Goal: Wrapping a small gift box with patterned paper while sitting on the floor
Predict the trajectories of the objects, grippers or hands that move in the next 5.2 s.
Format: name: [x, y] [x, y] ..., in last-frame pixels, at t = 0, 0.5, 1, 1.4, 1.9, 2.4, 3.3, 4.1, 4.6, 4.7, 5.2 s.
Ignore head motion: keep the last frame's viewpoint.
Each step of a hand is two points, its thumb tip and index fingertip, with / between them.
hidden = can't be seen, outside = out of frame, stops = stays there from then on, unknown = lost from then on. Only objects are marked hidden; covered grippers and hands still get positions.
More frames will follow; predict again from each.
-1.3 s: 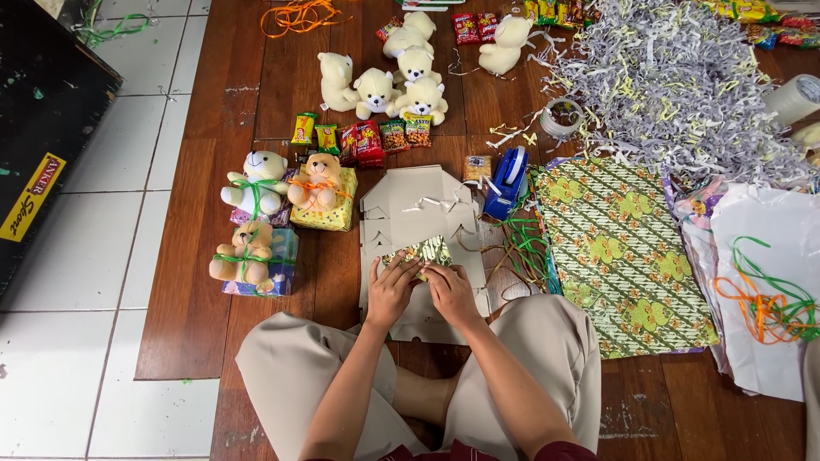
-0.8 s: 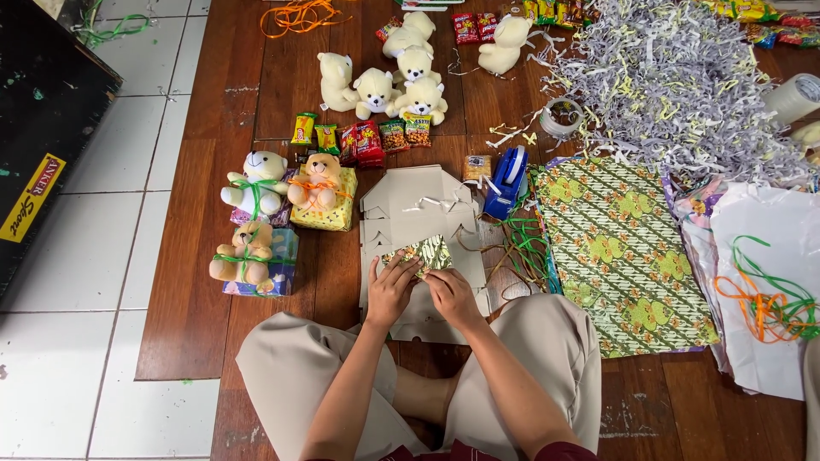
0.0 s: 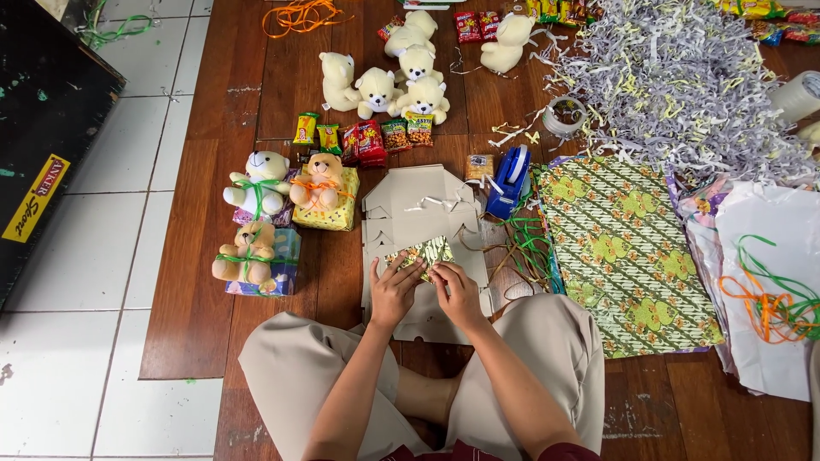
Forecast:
left hand: [421, 275]/[426, 265] [423, 276]/[427, 265] [424, 273]/[425, 271] [419, 267]/[420, 266] [403, 258]/[403, 255] [406, 260]/[407, 255] [417, 268]/[422, 263] stops

